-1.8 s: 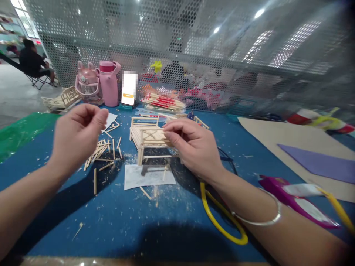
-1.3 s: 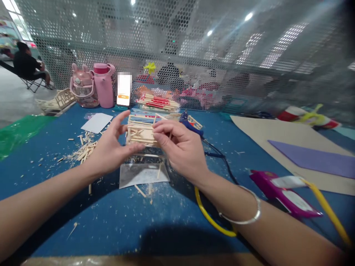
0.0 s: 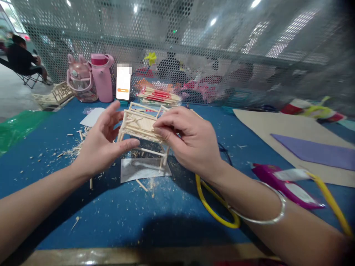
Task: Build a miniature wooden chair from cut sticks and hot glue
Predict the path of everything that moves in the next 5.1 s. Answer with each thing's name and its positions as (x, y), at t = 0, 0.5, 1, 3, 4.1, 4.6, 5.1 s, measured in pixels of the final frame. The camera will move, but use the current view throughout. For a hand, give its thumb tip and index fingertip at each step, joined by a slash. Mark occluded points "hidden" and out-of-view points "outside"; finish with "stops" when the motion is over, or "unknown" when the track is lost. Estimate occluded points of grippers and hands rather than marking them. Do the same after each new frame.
miniature wooden stick chair frame: (144, 132) (135, 145) (133, 145) (125, 134) (131, 139) stops
left hand: (143, 139)/(129, 101) (141, 154)/(142, 141) (141, 149)/(142, 147) (122, 130)/(120, 132) (133, 138)/(130, 140) (132, 141)/(131, 143) (137, 145)/(134, 146)
right hand: (156, 126)/(152, 131) (147, 142)/(142, 145) (147, 148)/(136, 148) (160, 132)/(155, 129) (158, 138)/(150, 139) (171, 118)/(167, 114) (151, 144)/(148, 145)

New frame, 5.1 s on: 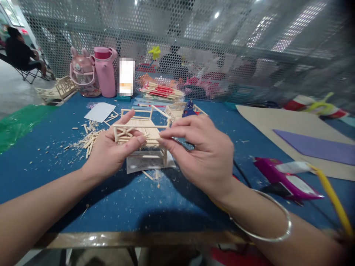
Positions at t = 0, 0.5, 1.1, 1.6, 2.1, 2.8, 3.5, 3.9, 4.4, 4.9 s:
miniature wooden stick chair frame: (142, 133) (143, 135) (143, 135) (142, 135) (143, 134) (145, 135) (146, 129) (145, 120) (145, 123) (145, 124)
left hand: (146, 136)/(142, 138) (147, 139)/(142, 139) (146, 139)/(143, 137) (145, 139)/(142, 140) (147, 139)/(142, 139) (147, 139)/(143, 141) (147, 130)/(144, 132) (147, 117)/(145, 120) (147, 124)/(145, 126) (147, 125)/(145, 126)
right hand: (161, 135)/(157, 136) (155, 138)/(158, 142) (172, 134)/(166, 127) (162, 138)/(157, 135) (161, 141)/(159, 143) (158, 139)/(150, 142) (157, 131)/(152, 136) (154, 118)/(151, 124) (153, 124)/(150, 129) (155, 124)/(151, 129)

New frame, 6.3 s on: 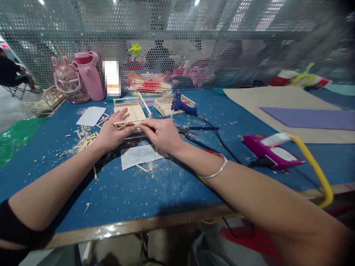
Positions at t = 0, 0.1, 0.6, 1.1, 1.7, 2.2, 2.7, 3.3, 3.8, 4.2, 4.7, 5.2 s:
white sandpaper strip: (143, 155) (143, 155) (143, 155) (143, 155) (143, 155) (143, 155) (145, 156) (150, 151) (144, 149) stops
left hand: (134, 128)/(133, 125) (134, 128)/(133, 125) (134, 129)/(134, 125) (135, 128)/(134, 121) (136, 133)/(125, 112) (123, 144)/(124, 147) (140, 148)/(141, 153) (117, 153)/(124, 154) (135, 157)/(144, 163) (134, 156)/(141, 164) (135, 158)/(141, 165) (133, 159)/(140, 166)
right hand: (141, 126)/(138, 127) (141, 126)/(137, 127) (141, 127)/(137, 128) (135, 125)/(130, 125) (135, 131)/(136, 136) (148, 138)/(151, 141) (154, 149)/(150, 154) (167, 150)/(167, 158) (146, 147)/(148, 151) stops

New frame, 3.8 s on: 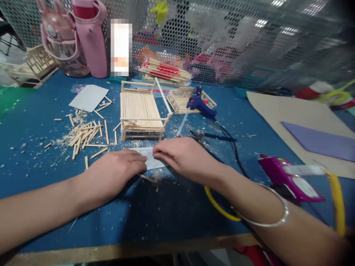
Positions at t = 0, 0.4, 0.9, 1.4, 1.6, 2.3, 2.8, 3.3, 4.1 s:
left hand: (138, 166)/(148, 172) (137, 164)/(144, 172) stops
right hand: (153, 153)/(155, 158) (152, 155)/(154, 158) (152, 154)/(155, 159) (153, 153)/(156, 159) (153, 153)/(155, 159) (154, 154)/(156, 159) (156, 150)/(158, 155) (189, 121)/(188, 120) (150, 147)/(150, 151)

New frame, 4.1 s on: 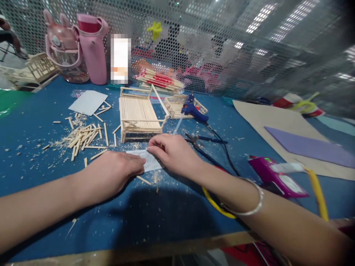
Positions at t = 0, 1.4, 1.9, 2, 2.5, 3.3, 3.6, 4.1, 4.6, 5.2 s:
short cut wooden stick: hidden hidden hidden hidden hidden (154, 171) (154, 173) (151, 162) hidden hidden
left hand: (137, 169)/(143, 174) (139, 167)/(141, 175) (137, 169)/(142, 173) (137, 169)/(142, 173) (137, 169)/(141, 173) (149, 165)/(156, 169) (150, 173)/(153, 185) (150, 162)/(153, 174) (133, 162)/(137, 175) (134, 161)/(135, 173)
right hand: (149, 149)/(149, 153) (150, 160)/(152, 162) (151, 157)/(153, 162) (151, 155)/(154, 160) (148, 158)/(151, 162) (152, 170)/(161, 166) (150, 180)/(166, 174) (154, 159)/(152, 163) (149, 159)/(151, 160) (151, 156)/(154, 158)

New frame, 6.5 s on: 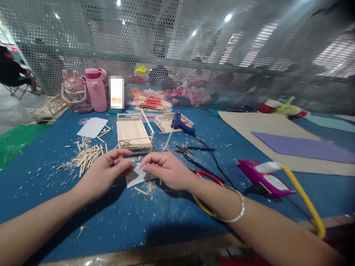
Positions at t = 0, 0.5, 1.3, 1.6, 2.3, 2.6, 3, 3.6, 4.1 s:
left hand: (135, 162)/(133, 157) (124, 163)/(129, 165) (138, 161)/(136, 166) (137, 166)/(138, 171) (135, 175)/(134, 178) (135, 176)/(135, 176) (136, 175)/(135, 179) (134, 176)/(135, 178) (135, 175)/(136, 175)
right hand: (141, 166)/(140, 171) (148, 167)/(148, 170) (149, 166)/(149, 171) (149, 167)/(148, 170) (146, 168)/(149, 171) (146, 168)/(150, 170) stops

